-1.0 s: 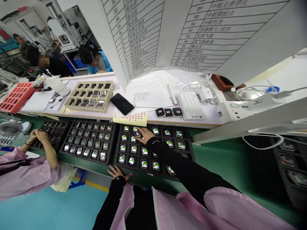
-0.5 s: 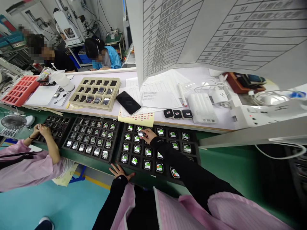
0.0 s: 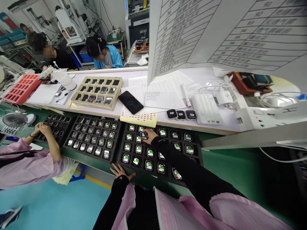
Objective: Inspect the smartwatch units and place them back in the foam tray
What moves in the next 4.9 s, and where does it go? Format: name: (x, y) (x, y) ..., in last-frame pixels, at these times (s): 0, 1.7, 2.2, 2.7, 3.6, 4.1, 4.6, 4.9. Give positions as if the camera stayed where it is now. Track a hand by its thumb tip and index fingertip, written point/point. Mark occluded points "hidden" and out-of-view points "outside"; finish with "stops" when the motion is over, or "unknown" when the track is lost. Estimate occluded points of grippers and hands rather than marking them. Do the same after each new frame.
white pen: (186, 95) (186, 95) (186, 95) (186, 95) (165, 93) (153, 91) (163, 92) (153, 94)
smartwatch with lit screen: (144, 135) (149, 139) stops
right hand: (143, 140)/(142, 132) (161, 132)/(160, 129) (206, 165)/(202, 162) (207, 157)/(201, 151) (178, 88)/(179, 83) (149, 86)/(150, 89) (147, 93)/(151, 98) (149, 95)/(151, 99)

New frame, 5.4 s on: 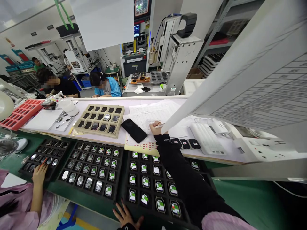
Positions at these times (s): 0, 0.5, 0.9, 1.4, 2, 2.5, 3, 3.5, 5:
white pen: (160, 126) (158, 124) (164, 119) stops
black smartwatch with white label: (176, 141) (176, 141) (176, 141) (173, 140) (179, 137) (183, 143) (176, 142) (179, 141) (190, 191)
left hand: (140, 217)/(123, 205) (140, 216)/(123, 203) (68, 177)/(50, 170) (47, 173)/(50, 170) (46, 176)/(47, 174) (47, 174)/(49, 171) (156, 227)/(154, 214) (173, 150)/(171, 144) (204, 203)/(184, 178)
right hand: (153, 125)/(155, 128) (154, 123)/(155, 128) (170, 120)/(168, 111) (168, 141)/(172, 136) (172, 138)/(177, 138) (174, 143)/(183, 143) (170, 144)/(178, 138) (174, 138)/(178, 137) (189, 150)/(191, 155)

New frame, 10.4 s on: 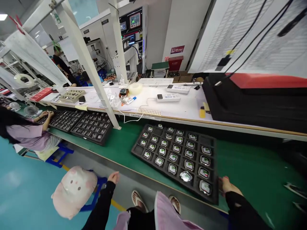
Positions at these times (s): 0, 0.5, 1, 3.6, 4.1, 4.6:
black foam tray of smartwatches: (175, 157) (172, 151) (172, 150) (149, 147) (152, 151) (149, 153)
left hand: (121, 171)/(120, 171) (137, 143)/(135, 142) unknown

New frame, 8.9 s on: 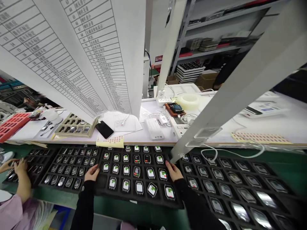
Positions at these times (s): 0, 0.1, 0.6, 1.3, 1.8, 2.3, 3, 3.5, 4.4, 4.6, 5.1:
left hand: (99, 169)/(99, 166) (102, 169)/(102, 166) (99, 184)/(99, 179) (103, 188)/(98, 181) (103, 188)/(99, 180) (104, 188)/(100, 180) (104, 188)/(100, 180) (104, 188)/(100, 180) (103, 185)/(100, 179) (107, 184)/(108, 178) (113, 186)/(113, 179)
right hand: (166, 162)/(164, 163) (168, 164)/(165, 163) (168, 175)/(169, 167) (155, 176)/(159, 162) (141, 173)/(143, 162) (144, 169)/(150, 159) (139, 171)/(141, 161) (144, 187)/(141, 170) (145, 183)/(141, 169) (140, 185)/(137, 170) (147, 185)/(145, 174)

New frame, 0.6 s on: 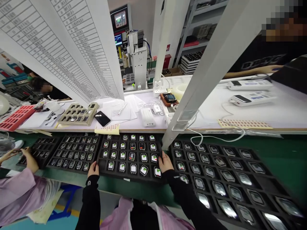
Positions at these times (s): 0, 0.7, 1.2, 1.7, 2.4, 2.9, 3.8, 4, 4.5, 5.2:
left hand: (96, 165)/(97, 161) (100, 168)/(96, 162) (100, 168)/(97, 162) (101, 168)/(98, 162) (101, 168)/(98, 162) (101, 168)/(97, 161) (100, 165)/(98, 161) (103, 164)/(105, 160) (108, 166)/(109, 160) (115, 166)/(112, 159)
right hand: (157, 157)/(159, 151) (144, 157)/(149, 146) (133, 155)/(136, 147) (136, 153)/(142, 144) (131, 155)/(134, 146) (135, 167)/(133, 153) (136, 164)/(133, 152) (132, 165)/(130, 153) (137, 165)/(136, 157) (158, 173)/(156, 167)

